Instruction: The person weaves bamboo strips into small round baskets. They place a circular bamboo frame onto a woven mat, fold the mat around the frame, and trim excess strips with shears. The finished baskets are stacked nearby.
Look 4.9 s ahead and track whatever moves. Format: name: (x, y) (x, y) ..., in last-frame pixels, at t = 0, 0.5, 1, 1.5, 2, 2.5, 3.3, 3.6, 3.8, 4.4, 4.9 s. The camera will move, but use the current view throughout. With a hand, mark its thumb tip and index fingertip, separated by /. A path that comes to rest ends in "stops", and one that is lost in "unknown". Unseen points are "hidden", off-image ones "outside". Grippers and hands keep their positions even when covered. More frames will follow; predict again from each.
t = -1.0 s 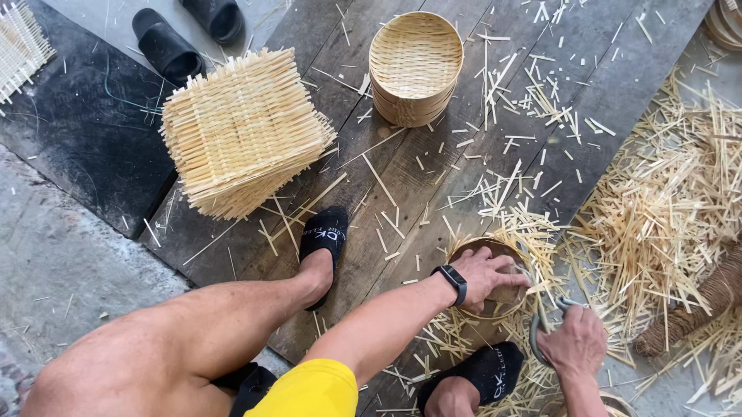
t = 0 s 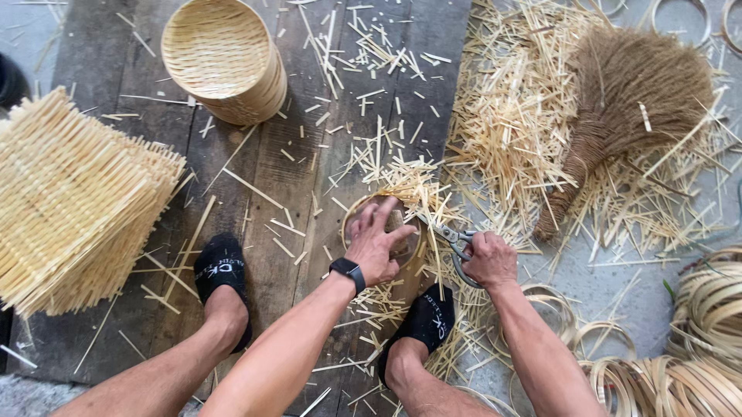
large metal shears: (452, 240) (460, 243) (458, 242) (460, 240) (462, 238) (476, 232) (516, 218) stops
round wooden mold with block handle: (383, 232) (389, 235) (388, 237) (388, 239) (390, 243) (389, 245) (393, 255) (391, 251) (388, 253) (389, 247) (402, 250)
small round woven bamboo basket: (381, 232) (385, 235) (383, 237) (383, 238) (385, 242) (384, 245) (390, 252) (388, 248) (384, 254) (385, 247) (379, 239)
left hand: (391, 267)/(413, 232) (400, 262)/(401, 210) (386, 272)/(414, 227) (395, 269)/(404, 221) (386, 278)/(412, 239) (393, 291)/(408, 254) (407, 221)/(399, 217) (368, 209)/(357, 200) (351, 254)/(351, 253) (368, 274)/(365, 265) (370, 267)/(369, 245)
right hand: (467, 247)/(477, 245) (465, 249)/(475, 249) (465, 253)/(476, 249) (460, 251)/(475, 247) (459, 251)/(474, 243) (468, 247)/(485, 246) (423, 253)/(424, 253) (420, 258)/(423, 264) (418, 266)/(419, 266) (412, 270)/(412, 266) (396, 269)/(427, 234)

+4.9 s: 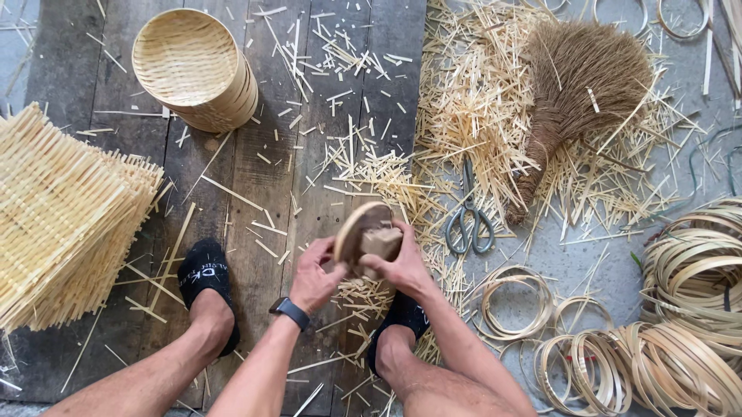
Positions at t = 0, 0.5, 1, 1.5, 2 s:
round wooden mold with block handle: (372, 237) (364, 244) (466, 222) stops
small round woven bamboo basket: (352, 233) (352, 231) (319, 226) (207, 58) (164, 55)
left hand: (346, 259)/(343, 239) (335, 226)/(341, 222) (354, 263)/(340, 224) (232, 118)/(241, 109) (200, 92)/(197, 79)
right hand: (371, 259)/(398, 224) (356, 260)/(385, 232) (451, 226)/(493, 207) (434, 275)/(444, 261) (441, 279)/(446, 267)

